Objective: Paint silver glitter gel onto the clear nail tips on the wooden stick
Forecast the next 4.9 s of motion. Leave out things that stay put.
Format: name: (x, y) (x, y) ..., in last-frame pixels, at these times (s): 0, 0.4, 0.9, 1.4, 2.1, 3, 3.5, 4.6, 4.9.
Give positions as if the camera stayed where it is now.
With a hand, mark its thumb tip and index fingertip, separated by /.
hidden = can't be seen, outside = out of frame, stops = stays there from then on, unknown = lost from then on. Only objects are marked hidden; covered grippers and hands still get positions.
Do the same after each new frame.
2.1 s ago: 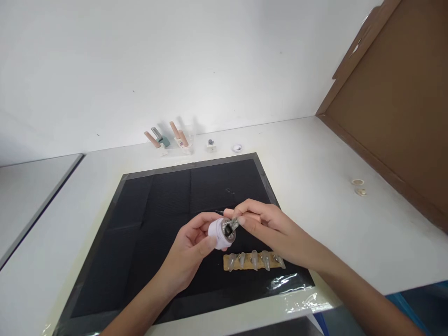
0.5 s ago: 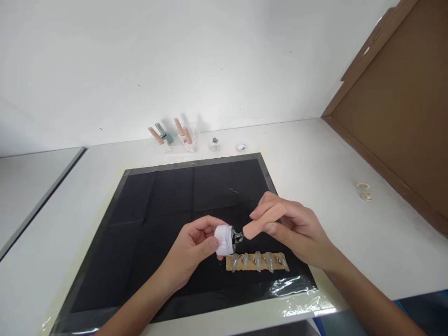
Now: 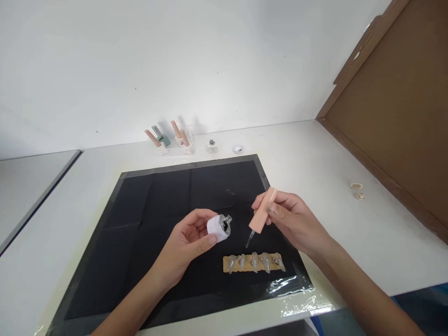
peach polish cap with brush: (262, 212) (264, 214) (266, 217) (258, 214) (264, 211) (268, 200) (269, 209) (293, 215) (279, 233)
wooden stick with nail tips: (253, 263) (253, 263) (253, 263) (253, 263) (253, 263) (254, 269) (286, 309) (258, 264) (255, 260)
clear nail tip: (231, 264) (231, 264) (231, 264) (231, 264) (231, 264) (236, 260) (250, 252) (244, 250) (244, 248)
small silver nail tip stand: (232, 261) (232, 261) (232, 261) (232, 261) (232, 261) (233, 268) (243, 263) (235, 253) (235, 251)
left hand: (221, 234)/(218, 220) (222, 231)/(218, 217) (220, 229)/(217, 216) (222, 231)/(216, 216) (201, 228)/(203, 207) (228, 276)/(233, 266) (244, 279)/(247, 259) (234, 264)/(239, 250) (233, 262)/(239, 250)
right hand: (264, 204)/(254, 211) (266, 203)/(254, 212) (266, 205)/(260, 217) (272, 214)/(258, 218) (288, 208)/(258, 208) (275, 195)/(264, 201) (255, 233)/(258, 206) (293, 213)/(284, 221) (281, 235)/(269, 238)

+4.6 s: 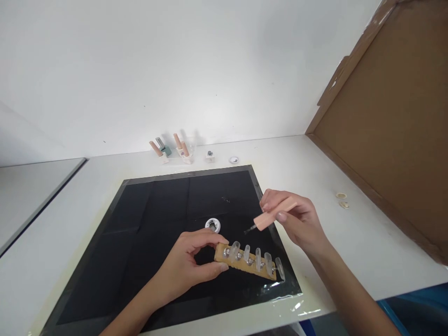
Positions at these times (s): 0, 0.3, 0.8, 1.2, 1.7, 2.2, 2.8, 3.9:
peach polish cap with brush: (273, 215) (262, 230) (257, 230) (257, 228) (256, 222) (253, 222) (260, 222) (263, 219)
wooden stick with nail tips: (246, 262) (244, 259) (243, 262) (243, 262) (239, 248) (240, 248) (240, 251) (240, 247)
clear nail tip: (234, 250) (234, 248) (234, 250) (234, 249) (235, 246) (235, 249) (234, 247) (230, 239)
small silver nail tip stand: (227, 253) (226, 251) (227, 253) (227, 252) (227, 248) (228, 249) (226, 249) (223, 243)
right hand: (273, 213)/(266, 220) (263, 231)/(254, 234) (256, 232)/(249, 233) (256, 228)/(249, 233) (251, 218)/(252, 224) (244, 218)/(251, 228) (260, 219)/(253, 220) (261, 220)/(251, 214)

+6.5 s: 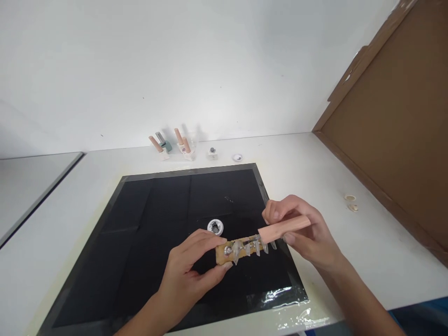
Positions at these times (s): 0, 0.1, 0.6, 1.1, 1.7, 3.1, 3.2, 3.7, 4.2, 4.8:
peach polish cap with brush: (283, 229) (280, 234) (272, 241) (275, 247) (272, 237) (270, 236) (268, 238) (275, 239) (279, 238) (276, 214)
wooden stick with nail tips: (242, 249) (241, 247) (241, 246) (242, 247) (241, 248) (261, 293) (261, 294) (260, 296) (260, 297) (253, 271)
clear nail tip: (237, 252) (236, 252) (241, 257) (242, 258) (243, 262) (234, 252) (234, 252) (233, 254) (233, 254) (248, 223)
small silver nail tip stand: (228, 250) (227, 250) (231, 253) (232, 254) (233, 255) (227, 261) (227, 261) (226, 263) (226, 263) (252, 228)
left hand: (226, 258)/(230, 248) (226, 257)/(230, 247) (229, 257)/(235, 250) (230, 258)/(237, 253) (230, 259)/(237, 252) (229, 274)/(235, 260) (228, 274)/(234, 260) (226, 278)/(233, 263) (226, 277)/(234, 262) (239, 275)/(242, 263)
right hand: (281, 235)/(275, 227) (277, 243)/(273, 237) (262, 244)/(266, 248) (263, 251)/(270, 253) (260, 239)/(266, 244) (262, 248)/(263, 242) (262, 247)/(261, 243) (269, 248)/(270, 247) (271, 248)/(275, 249) (270, 218)/(272, 218)

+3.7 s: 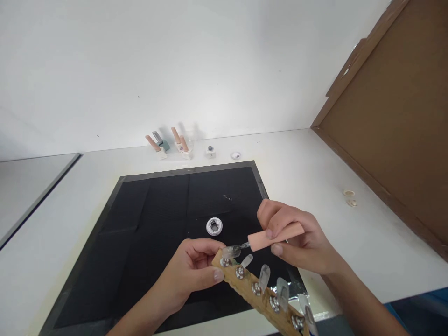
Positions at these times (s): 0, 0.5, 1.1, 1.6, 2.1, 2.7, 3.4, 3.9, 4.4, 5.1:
peach polish cap with brush: (274, 236) (278, 235) (275, 211) (246, 206) (252, 207) (235, 244) (276, 225) (260, 182) (233, 200) (242, 193)
wooden stick with nail tips: (260, 293) (259, 294) (253, 268) (252, 275) (241, 265) (230, 277) (242, 297) (247, 300) (239, 293) (242, 279)
clear nail tip: (232, 252) (232, 252) (247, 221) (249, 220) (250, 219) (249, 220) (247, 222) (235, 216) (235, 211) (240, 207)
small silver nail tip stand: (225, 261) (225, 261) (250, 225) (243, 221) (247, 224) (236, 268) (225, 274) (215, 273) (218, 260) (219, 250)
left hand: (225, 276)/(232, 261) (225, 275)/(233, 260) (239, 273)/(241, 260) (236, 276)/(239, 260) (231, 266)/(232, 251) (233, 283)/(230, 268) (225, 281)/(228, 270) (213, 275)/(218, 264) (221, 265)/(217, 264) (219, 252)/(220, 252)
right hand: (268, 245)/(269, 244) (270, 245)/(274, 247) (269, 215)/(271, 215) (248, 219)/(240, 214) (251, 227)/(247, 227) (257, 269)/(236, 289) (270, 276)/(248, 261) (261, 191)/(250, 190) (239, 213)/(228, 210) (243, 205)/(237, 202)

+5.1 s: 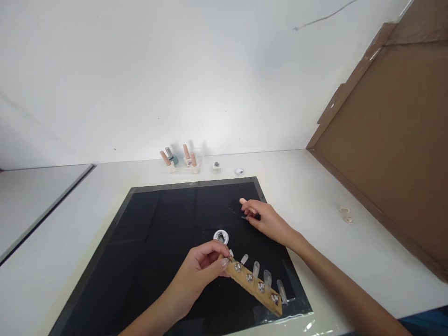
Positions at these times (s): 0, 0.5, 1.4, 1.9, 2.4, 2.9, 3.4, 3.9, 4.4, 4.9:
peach polish cap with brush: (247, 206) (233, 217) (224, 218) (224, 219) (224, 223) (228, 222) (224, 231) (224, 232) (224, 232) (229, 219)
wooden stick with nail tips: (252, 285) (250, 287) (253, 296) (255, 297) (254, 297) (254, 296) (251, 283) (251, 276) (254, 279) (255, 283)
clear nail tip: (246, 218) (235, 251) (230, 257) (230, 258) (231, 257) (230, 259) (231, 261) (232, 263) (230, 264) (223, 266)
left hand: (231, 258)/(231, 259) (230, 256)/(229, 257) (232, 259)/(230, 264) (233, 259)/(233, 262) (234, 260)/(237, 258) (229, 261)/(230, 264) (233, 264)/(236, 268) (234, 265)/(238, 269) (233, 266)/(236, 270) (225, 264)/(225, 266)
right hand: (248, 218)/(243, 214) (241, 252)/(234, 229) (227, 249)/(223, 234) (223, 247)/(222, 238) (222, 249)/(220, 242) (234, 256)/(229, 240) (234, 267)/(230, 246) (234, 267)/(231, 247) (232, 270)/(230, 250) (224, 238)/(229, 235)

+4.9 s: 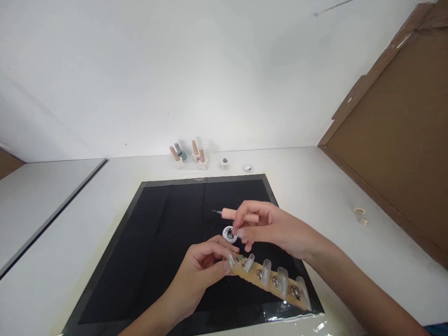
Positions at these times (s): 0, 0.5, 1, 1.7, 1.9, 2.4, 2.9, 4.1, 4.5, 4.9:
peach polish cap with brush: (239, 216) (252, 210) (245, 229) (247, 228) (258, 220) (255, 248) (260, 251) (257, 247) (259, 251) (260, 251)
wooden stick with nail tips: (265, 281) (230, 271) (245, 287) (246, 284) (245, 278) stops
clear nail tip: (232, 261) (198, 242) (221, 259) (221, 256) (223, 258) (230, 263) (231, 263) (233, 266) (229, 267) (227, 269)
left hand: (234, 260)/(234, 262) (199, 243)/(202, 241) (226, 260)/(228, 255) (225, 261)/(222, 265) (225, 262)/(222, 264) (231, 267)/(231, 269) (232, 266)/(231, 271) (236, 269)/(231, 274) (232, 269)/(231, 273) (228, 273)/(230, 271)
right hand: (234, 235)/(239, 231) (249, 210)/(243, 219) (240, 233)/(234, 230) (244, 232)/(237, 227) (256, 221)/(249, 220) (253, 255)/(244, 254) (257, 256)/(249, 261) (251, 256)/(245, 255) (251, 257)/(246, 259) (253, 259)/(249, 264)

